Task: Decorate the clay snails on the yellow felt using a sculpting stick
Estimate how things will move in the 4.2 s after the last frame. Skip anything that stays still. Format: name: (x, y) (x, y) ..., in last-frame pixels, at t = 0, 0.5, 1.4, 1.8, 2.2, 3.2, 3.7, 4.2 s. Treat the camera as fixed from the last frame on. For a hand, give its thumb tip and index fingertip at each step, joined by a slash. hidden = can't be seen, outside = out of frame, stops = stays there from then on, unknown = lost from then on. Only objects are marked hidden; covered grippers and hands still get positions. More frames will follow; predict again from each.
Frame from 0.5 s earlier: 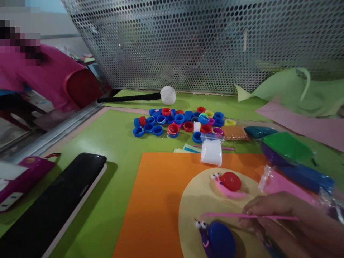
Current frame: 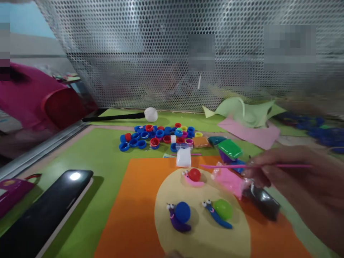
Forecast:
pink sculpting stick: hidden (259, 181) (179, 174) (171, 181) (170, 181) (169, 183) (170, 182) (179, 168)

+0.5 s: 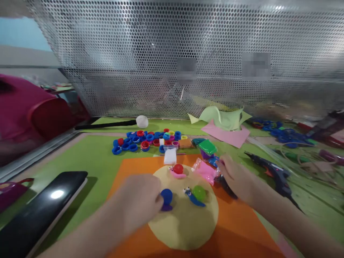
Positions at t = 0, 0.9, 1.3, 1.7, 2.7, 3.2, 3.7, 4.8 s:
pink sculpting stick: (223, 168) (164, 168) (158, 174) (157, 175) (156, 176) (157, 176) (163, 161) (222, 166)
black clay packet: (227, 187) (227, 187) (227, 187) (227, 187) (227, 187) (227, 187) (227, 187) (224, 180)
left hand: (151, 188)/(148, 197) (124, 195)/(132, 176) (124, 199)/(133, 179) (124, 199)/(133, 179) (125, 195)/(132, 177) (125, 196)/(132, 177) (123, 199)/(131, 179) (153, 182)/(163, 181)
right hand: (219, 162)/(223, 170) (160, 164)/(163, 174) (154, 172)/(159, 181) (154, 173)/(154, 182) (153, 174)/(159, 183) (154, 173)/(160, 182) (159, 161)/(163, 172) (216, 171)/(224, 171)

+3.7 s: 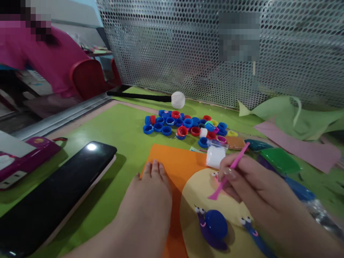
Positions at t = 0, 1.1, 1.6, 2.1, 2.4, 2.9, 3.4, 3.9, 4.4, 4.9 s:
pink sculpting stick: (230, 171) (327, 204) outside hidden hidden outside outside outside outside outside
black clay packet: (324, 217) (331, 232) outside hidden hidden outside (319, 223) (323, 240) (310, 245) outside
left hand: (154, 193)/(161, 167) (234, 219)/(229, 205) unknown
right hand: (224, 169)/(227, 186) (304, 206)/(331, 216) (324, 222)/outside unknown

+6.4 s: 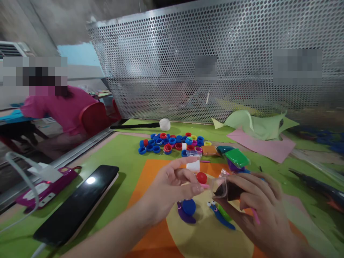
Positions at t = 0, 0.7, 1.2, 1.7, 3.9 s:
pink sculpting stick: (255, 214) (253, 206) (259, 205) (267, 203) (238, 185)
black clay packet: (228, 188) (229, 185) (245, 198) (268, 217) hidden
left hand: (204, 188)/(196, 160) (200, 173)/(198, 160) (205, 186)/(196, 161) (206, 194)/(197, 159) (203, 183)/(206, 169)
right hand: (223, 190)/(244, 212) (225, 189)/(241, 205) unknown

